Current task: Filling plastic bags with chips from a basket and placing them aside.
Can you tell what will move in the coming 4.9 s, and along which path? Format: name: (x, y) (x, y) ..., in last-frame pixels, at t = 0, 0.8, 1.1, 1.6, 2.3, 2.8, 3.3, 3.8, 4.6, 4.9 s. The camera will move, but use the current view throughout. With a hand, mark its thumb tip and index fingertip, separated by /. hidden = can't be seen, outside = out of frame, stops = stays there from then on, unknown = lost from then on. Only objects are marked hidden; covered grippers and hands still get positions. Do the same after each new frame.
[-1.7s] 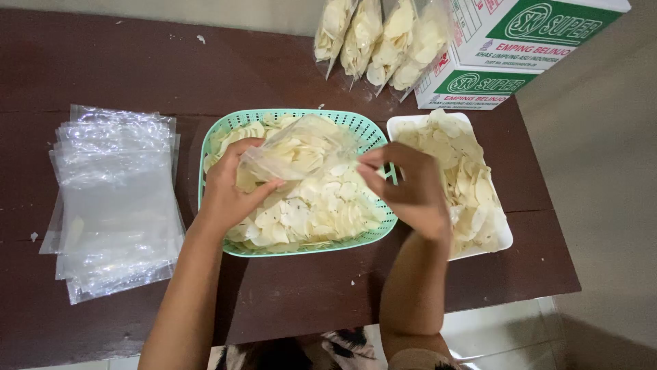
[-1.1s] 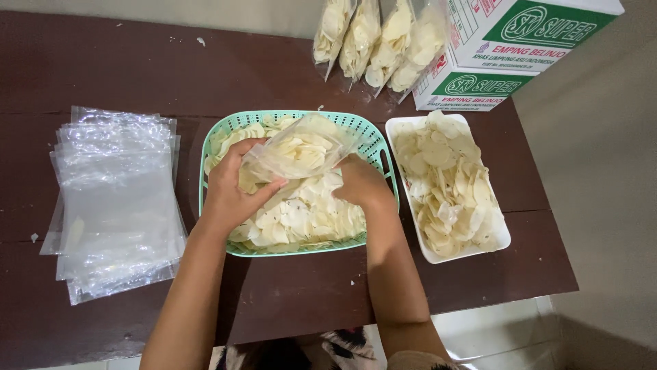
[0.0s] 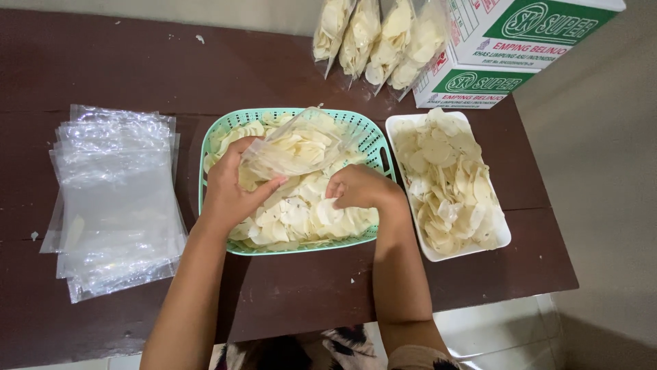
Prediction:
clear plastic zip bag of chips: (296, 152) (311, 173) (313, 176) (315, 177) (312, 176) (315, 175) (313, 175) (314, 174) (312, 173) (307, 159)
left hand: (282, 179)/(258, 142) (296, 185)/(287, 157) (297, 186)/(289, 158) (297, 187)/(288, 158) (296, 185)/(287, 157) (297, 186)/(288, 156) (297, 185)/(288, 157) (298, 187)/(289, 159) (290, 189)/(282, 153) (289, 182)/(273, 145)
right hand: (338, 209)/(333, 199) (371, 178)/(361, 177) (363, 169)/(349, 174) (359, 187)/(351, 196) (354, 187)/(348, 188) (356, 186)/(351, 196) (367, 182)/(351, 191) (329, 200)/(345, 191) (322, 218)/(330, 189) (366, 185)/(374, 187)

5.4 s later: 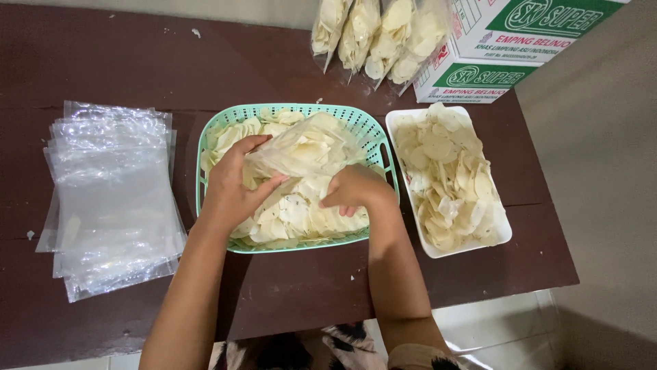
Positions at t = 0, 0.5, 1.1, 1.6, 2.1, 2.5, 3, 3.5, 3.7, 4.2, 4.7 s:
clear plastic zip bag of chips: (303, 151) (302, 150) (305, 153) (314, 172) (307, 177) (312, 175) (308, 173) (307, 172) (307, 163) (301, 151) (274, 132)
left hand: (285, 177)/(263, 139) (284, 178)/(264, 140) (286, 179)/(269, 141) (295, 186)/(285, 152) (298, 188)/(291, 156) (296, 185)/(289, 154) (295, 184)/(288, 154) (296, 185)/(289, 152) (292, 180)/(281, 146) (290, 177)/(270, 137) (280, 165)/(230, 121)
right hand: (324, 206)/(334, 206) (324, 179)/(333, 176) (380, 165)/(381, 155) (368, 170)/(358, 184) (348, 182)/(323, 174) (366, 186)/(341, 189) (365, 191)/(334, 181) (317, 195)/(312, 168) (339, 190)/(336, 176) (397, 151)/(401, 154) (338, 205)/(338, 196)

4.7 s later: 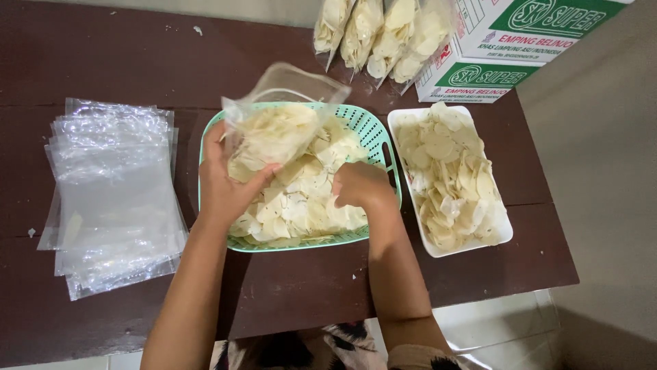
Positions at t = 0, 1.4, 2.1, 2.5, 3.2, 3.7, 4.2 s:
clear plastic zip bag of chips: (275, 132) (313, 167) (314, 166) (313, 166) (312, 166) (310, 165) (287, 140)
left hand: (281, 165)/(231, 121) (296, 182)/(287, 152) (297, 183)/(288, 150) (298, 182)/(290, 150) (301, 183)/(291, 151) (299, 183)/(291, 150) (288, 183)/(258, 142)
right hand: (339, 204)/(339, 195) (361, 174)/(342, 173) (359, 181)/(343, 188) (333, 197)/(331, 184) (328, 201)/(322, 160) (334, 199)/(325, 172) (368, 139)/(376, 113)

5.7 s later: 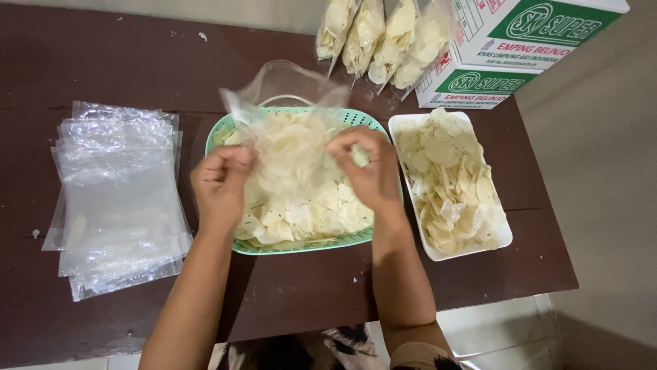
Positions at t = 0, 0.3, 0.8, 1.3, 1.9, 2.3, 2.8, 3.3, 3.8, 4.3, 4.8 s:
clear plastic zip bag of chips: (289, 149) (290, 150) (300, 158) (324, 180) (332, 186) (336, 182) (338, 181) (331, 175) (314, 162) (307, 171) (316, 172)
left hand: (249, 153)/(248, 155) (249, 154)/(252, 162) (296, 188)/(257, 135) (321, 210)/(305, 165) (324, 208)/(320, 168) (323, 208)/(316, 167) (325, 207)/(320, 167) (320, 203)/(311, 163) (306, 200)/(280, 150) (287, 150)/(282, 127) (302, 138)/(296, 125)
right hand: (328, 147)/(329, 149) (320, 153)/(322, 154) (335, 154)/(334, 152) (336, 193)/(347, 169) (334, 212)/(335, 184) (343, 212)/(347, 182) (349, 216)/(358, 174) (350, 182)/(363, 191) (340, 153)/(360, 151) (349, 141)/(360, 147) (347, 143)/(352, 133)

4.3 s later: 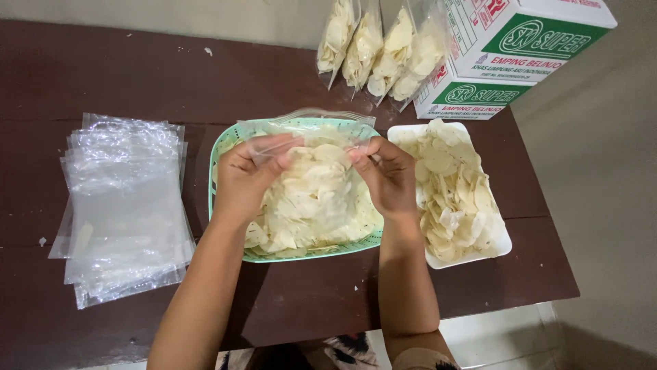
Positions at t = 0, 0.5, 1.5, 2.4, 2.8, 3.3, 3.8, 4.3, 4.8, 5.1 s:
clear plastic zip bag of chips: (310, 180) (319, 181) (322, 184) (326, 185) (327, 181) (333, 180) (332, 178) (331, 181) (315, 183) (311, 187)
left hand: (291, 160)/(286, 138) (306, 148)/(300, 136) (320, 168)/(317, 157) (327, 171)/(324, 159) (323, 175)/(326, 162) (310, 171)/(313, 157) (307, 171)/(307, 163) (303, 165)/(310, 158) (312, 173)/(311, 164) (303, 176)/(300, 168)
right hand: (350, 151)/(361, 157) (349, 153)/(354, 144) (342, 154)/(344, 160) (341, 160)/(343, 165) (335, 170)/(338, 164) (349, 170)/(353, 167) (347, 170)/(350, 167) (347, 170)/(354, 172) (331, 177)/(343, 157) (340, 179)/(354, 184)

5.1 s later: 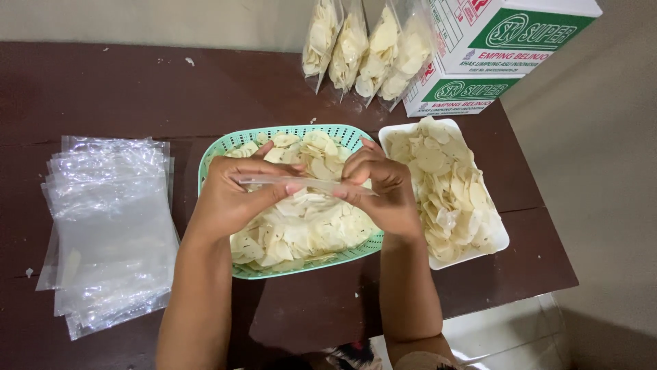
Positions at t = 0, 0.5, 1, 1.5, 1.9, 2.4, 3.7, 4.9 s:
clear plastic zip bag of chips: (304, 200) (296, 200) (302, 210) (272, 140) (248, 118) (255, 125) (316, 174) (292, 36)
left hand: (295, 190)/(291, 181) (296, 186)/(291, 176) (289, 167)/(297, 167) (198, 127)/(218, 119) (153, 138)/(194, 123) (156, 121)/(179, 113) (214, 111)/(241, 105) (271, 172)/(273, 173)
right hand: (333, 190)/(347, 195) (342, 173)/(352, 183) (355, 160)/(362, 169) (337, 186)/(337, 149) (321, 178)/(320, 175) (321, 189)/(325, 184) (338, 204)/(339, 181) (289, 46)/(310, 40)

